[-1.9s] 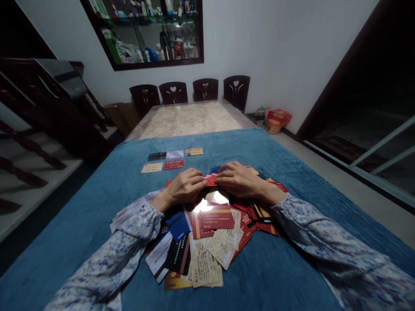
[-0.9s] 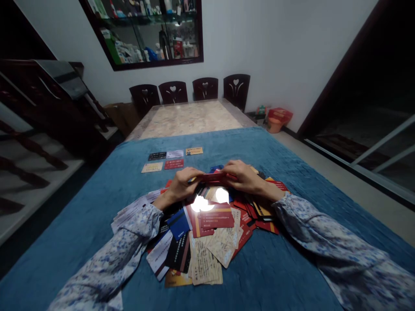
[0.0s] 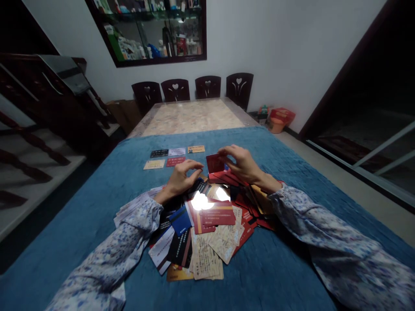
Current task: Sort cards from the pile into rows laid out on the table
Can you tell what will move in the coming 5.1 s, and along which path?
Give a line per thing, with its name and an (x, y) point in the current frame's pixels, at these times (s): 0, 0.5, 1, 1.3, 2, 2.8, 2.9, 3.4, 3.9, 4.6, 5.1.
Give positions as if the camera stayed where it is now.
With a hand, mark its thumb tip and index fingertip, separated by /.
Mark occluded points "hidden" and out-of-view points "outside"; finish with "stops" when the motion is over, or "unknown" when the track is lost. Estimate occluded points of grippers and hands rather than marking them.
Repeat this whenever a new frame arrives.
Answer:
bright red card with emblem: (216, 162) (212, 170) (212, 175) (212, 173) (210, 169) (199, 161) stops
left hand: (199, 170)/(203, 169) (202, 169)/(204, 167) (202, 174)/(206, 169) (201, 174)/(205, 170) (199, 172)/(203, 163) (194, 170)/(195, 158) (193, 169)/(194, 158) (190, 166)/(191, 158) (189, 165)/(191, 159) (189, 166)/(191, 163) (189, 166)/(191, 164)
right hand: (219, 158)/(215, 157) (207, 167)/(205, 164) (211, 173)/(209, 171) (217, 178)/(213, 168) (212, 178)/(212, 162) (209, 168)/(205, 157) (209, 166)/(205, 157) (207, 164)/(205, 160) stops

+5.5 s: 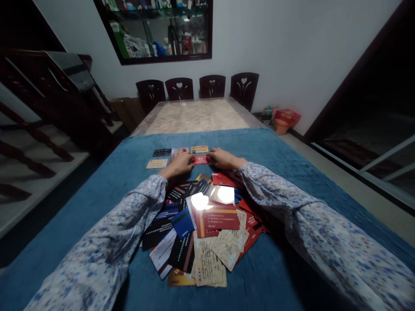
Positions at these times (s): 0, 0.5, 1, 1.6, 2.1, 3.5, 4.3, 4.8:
dark red card with gold stripe: (219, 219) (219, 219) (219, 219) (219, 219) (216, 216) (216, 193) stops
worn beige paper ticket: (229, 247) (229, 247) (229, 247) (229, 247) (227, 247) hidden hidden (211, 206)
left hand: (193, 164)/(195, 164) (196, 170)/(201, 164) (199, 181)/(203, 175) (202, 196)/(209, 189) (210, 221)/(216, 209) (215, 203)/(219, 191) (216, 202)/(210, 200) (208, 196)/(209, 196)
right hand: (210, 163)/(207, 161) (215, 165)/(210, 159) (217, 173)/(214, 171) (223, 189)/(219, 186) (232, 247)/(213, 210) (222, 204)/(216, 188) (222, 201)/(216, 189) (224, 192)/(218, 190)

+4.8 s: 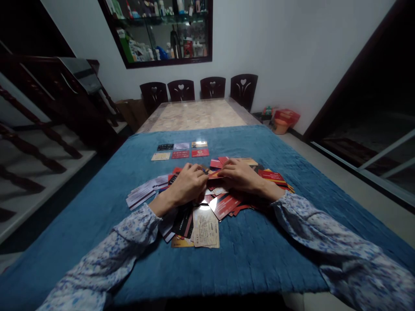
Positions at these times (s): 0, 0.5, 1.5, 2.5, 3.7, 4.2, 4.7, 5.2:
dark red card with gold stripe: (215, 178) (213, 175) (212, 168) (200, 173) (200, 170) (195, 164) (187, 157) (181, 154)
left hand: (206, 181)/(207, 182) (200, 174)/(210, 174) (201, 176)/(209, 174) (193, 173)/(195, 173) (189, 170)/(193, 166) (189, 172)/(191, 156) (179, 164)/(183, 152) (174, 160)/(177, 152)
right hand: (220, 179)/(215, 177) (222, 174)/(221, 177) (219, 164)/(216, 164) (204, 173)/(201, 169) (209, 172)/(204, 163) (206, 169)/(202, 158) (195, 163)/(192, 153) (189, 157)/(189, 155)

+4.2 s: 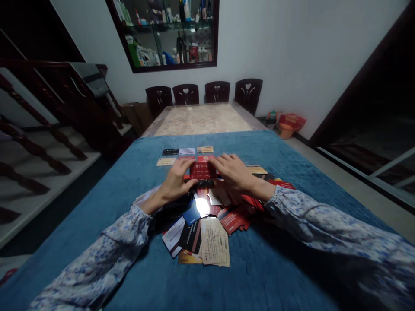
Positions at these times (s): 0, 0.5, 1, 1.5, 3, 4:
dark red card with gold stripe: (202, 170) (193, 163) (186, 159) (186, 159) (186, 159) hidden
left hand: (196, 179)/(198, 162) (186, 170)/(189, 158) (179, 165)/(183, 157) (178, 165)/(183, 160) (177, 165)/(181, 165) (193, 161)/(198, 158)
right hand: (214, 177)/(209, 164) (201, 170)/(199, 159) (195, 163)/(195, 161) (194, 163)/(195, 161) (193, 162)/(194, 162) (218, 154)/(218, 157)

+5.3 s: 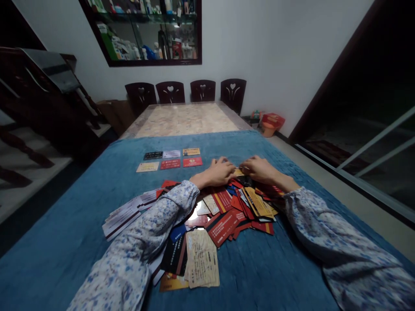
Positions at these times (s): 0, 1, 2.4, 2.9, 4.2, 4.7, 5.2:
gold card: (237, 172) (237, 175) (237, 170) (237, 168) (222, 166) (217, 170) (216, 171)
left hand: (235, 176)/(236, 175) (232, 179)/(234, 180) (224, 169)/(230, 172) (220, 168)/(227, 168) (212, 163)/(214, 164) (202, 173)/(208, 166) (202, 175)/(211, 165)
right hand: (243, 170)/(239, 171) (240, 179)/(236, 176) (244, 170)/(239, 171) (246, 168)/(243, 169) (215, 162)/(214, 159) (221, 171)/(217, 165) (221, 176)/(217, 166)

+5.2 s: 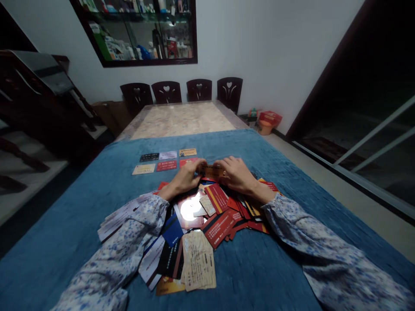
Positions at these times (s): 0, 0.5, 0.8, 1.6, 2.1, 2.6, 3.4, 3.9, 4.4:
gold card: (213, 172) (211, 168) (208, 163) (190, 152) (189, 151) (188, 152) (189, 153) stops
left hand: (199, 176)/(207, 166) (198, 173)/(206, 163) (195, 172)/(203, 158) (182, 158)/(186, 149) (181, 157)/(183, 154) (180, 158)/(182, 157) (180, 158)/(184, 156) (180, 158)/(184, 155) (188, 160)/(192, 153)
right hand: (217, 176)/(213, 166) (214, 173)/(212, 161) (215, 168)/(211, 156) (200, 155)/(197, 149) (198, 154)/(195, 153) (196, 155)/(194, 154) (197, 155)/(194, 153) (198, 155)/(195, 153) (205, 158)/(200, 154)

